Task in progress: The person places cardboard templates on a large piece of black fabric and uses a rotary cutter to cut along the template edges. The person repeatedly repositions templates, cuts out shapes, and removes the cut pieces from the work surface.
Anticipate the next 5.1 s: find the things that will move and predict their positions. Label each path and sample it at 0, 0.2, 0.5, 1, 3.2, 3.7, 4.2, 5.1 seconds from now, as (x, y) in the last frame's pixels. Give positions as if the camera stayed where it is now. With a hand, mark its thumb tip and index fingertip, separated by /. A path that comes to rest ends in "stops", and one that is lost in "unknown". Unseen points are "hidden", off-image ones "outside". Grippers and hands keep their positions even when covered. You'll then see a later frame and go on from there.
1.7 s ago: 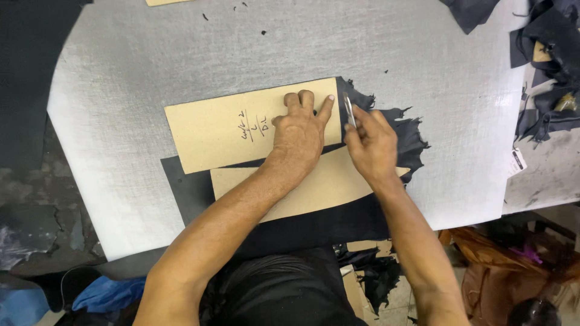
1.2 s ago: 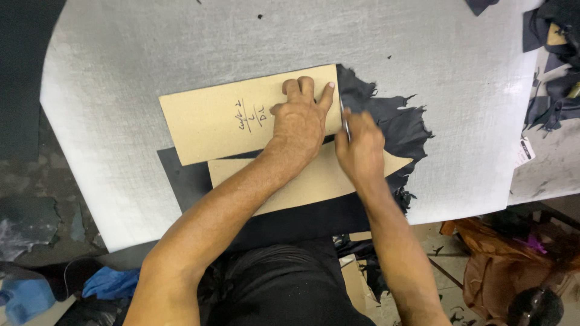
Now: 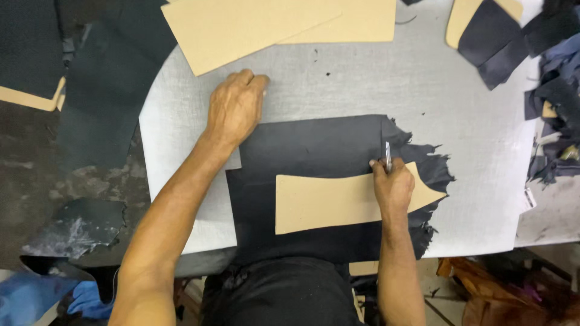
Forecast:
curved cardboard template with a hole: (349, 201) (349, 201) (349, 201) (349, 201) hidden (42, 273) (211, 202) (378, 206)
slim metal cutting knife: (388, 156) (389, 155) (392, 95) (380, 131) (456, 164) (462, 217) (373, 264) (466, 236)
rectangular black leather panel: (313, 143) (309, 139) (289, 132) (300, 138) hidden hidden hidden hidden
left hand: (262, 89)/(265, 78) (249, 133)/(236, 119) (268, 162)/(262, 135) (263, 157)/(247, 128) unknown
right hand: (373, 164)/(386, 167) (375, 160)/(382, 166) (377, 97)/(380, 103) (354, 137)/(381, 119) (439, 164)/(443, 147) (449, 213)/(447, 210) (358, 255)/(363, 243) (453, 227)/(461, 217)

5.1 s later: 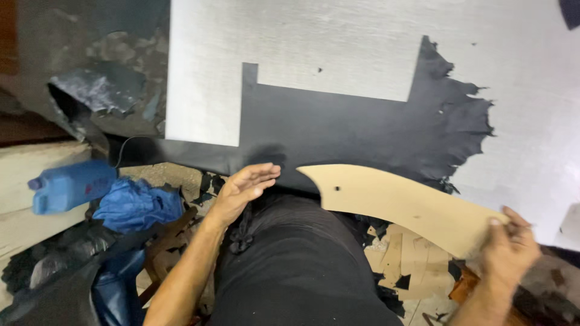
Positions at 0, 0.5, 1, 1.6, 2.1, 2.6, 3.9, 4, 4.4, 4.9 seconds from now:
curved cardboard template with a hole: (403, 204) (463, 173) (335, 129) (339, 124) (332, 125) (337, 127) (311, 124) (323, 124) (329, 126) (334, 121)
slim metal cutting knife: (508, 229) (568, 236) (464, 132) (402, 184) (394, 185) (396, 187) (337, 98) (373, 108) (453, 124) (435, 130)
left hand: (257, 187)/(265, 164) (201, 141)/(200, 131) (256, 136)/(238, 111) (274, 129)/(249, 100) (275, 131)/(253, 104) (285, 129)/(258, 103) (292, 130)/(250, 102) (296, 130)/(253, 100) (305, 135)/(263, 101) (404, 158)/(426, 117)
right hand: (493, 227)/(504, 215) (544, 215)/(551, 208) (437, 127)/(442, 119) (402, 173)/(410, 160) (392, 180)/(402, 167) (394, 179)/(402, 167) (351, 115)/(336, 94) (383, 124)/(371, 103) (470, 141)/(458, 121) (429, 141)/(435, 128)

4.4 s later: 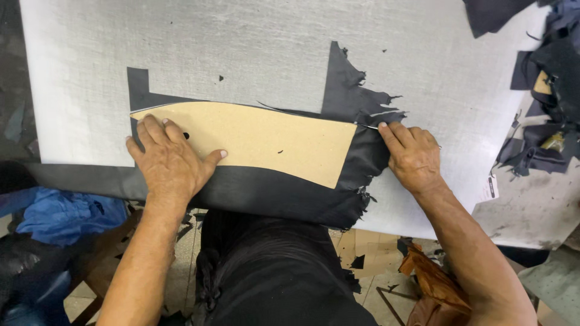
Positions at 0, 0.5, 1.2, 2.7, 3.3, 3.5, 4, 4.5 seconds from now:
curved cardboard template with a hole: (249, 140) (251, 137) (257, 134) (234, 136) (241, 137) (230, 139) (227, 138) (278, 146)
slim metal cutting knife: (380, 128) (361, 137) (345, 208) (181, 185) (179, 164) (177, 165) (327, 197) (367, 166)
left hand: (223, 155)/(164, 123) (332, 169)/(350, 124) (336, 165)/(357, 128) (176, 119)/(198, 119) (178, 152)/(218, 115) (162, 139)/(208, 112) (150, 134)/(202, 119) (204, 163)/(206, 134)
right hand: (398, 145)/(384, 125) (356, 149)/(361, 134) (342, 216)/(348, 205) (181, 190)/(180, 180) (194, 179)/(176, 161) (196, 181)/(181, 161) (338, 211)/(329, 192) (351, 169)/(369, 159)

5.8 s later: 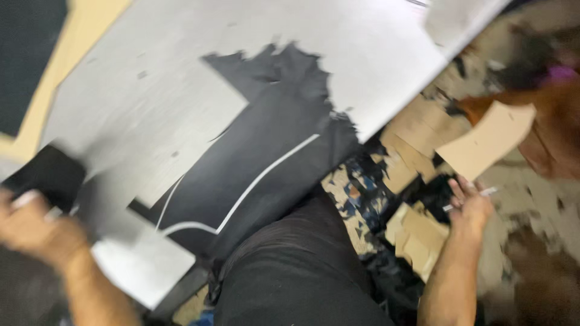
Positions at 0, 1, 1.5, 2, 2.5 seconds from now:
slim metal cutting knife: (471, 199) (259, 117) (258, 122) outside outside
curved black leather panel: (240, 168) (220, 153) (215, 187) outside outside
curved dark leather panel: hidden (212, 168) (224, 201) outside outside
small L-shaped leather scrap: (145, 209) (145, 209) (145, 209) (126, 215) (105, 222)
right hand: (468, 181)/(473, 176) (260, 124)/(252, 108) (267, 120)/(262, 113) outside outside

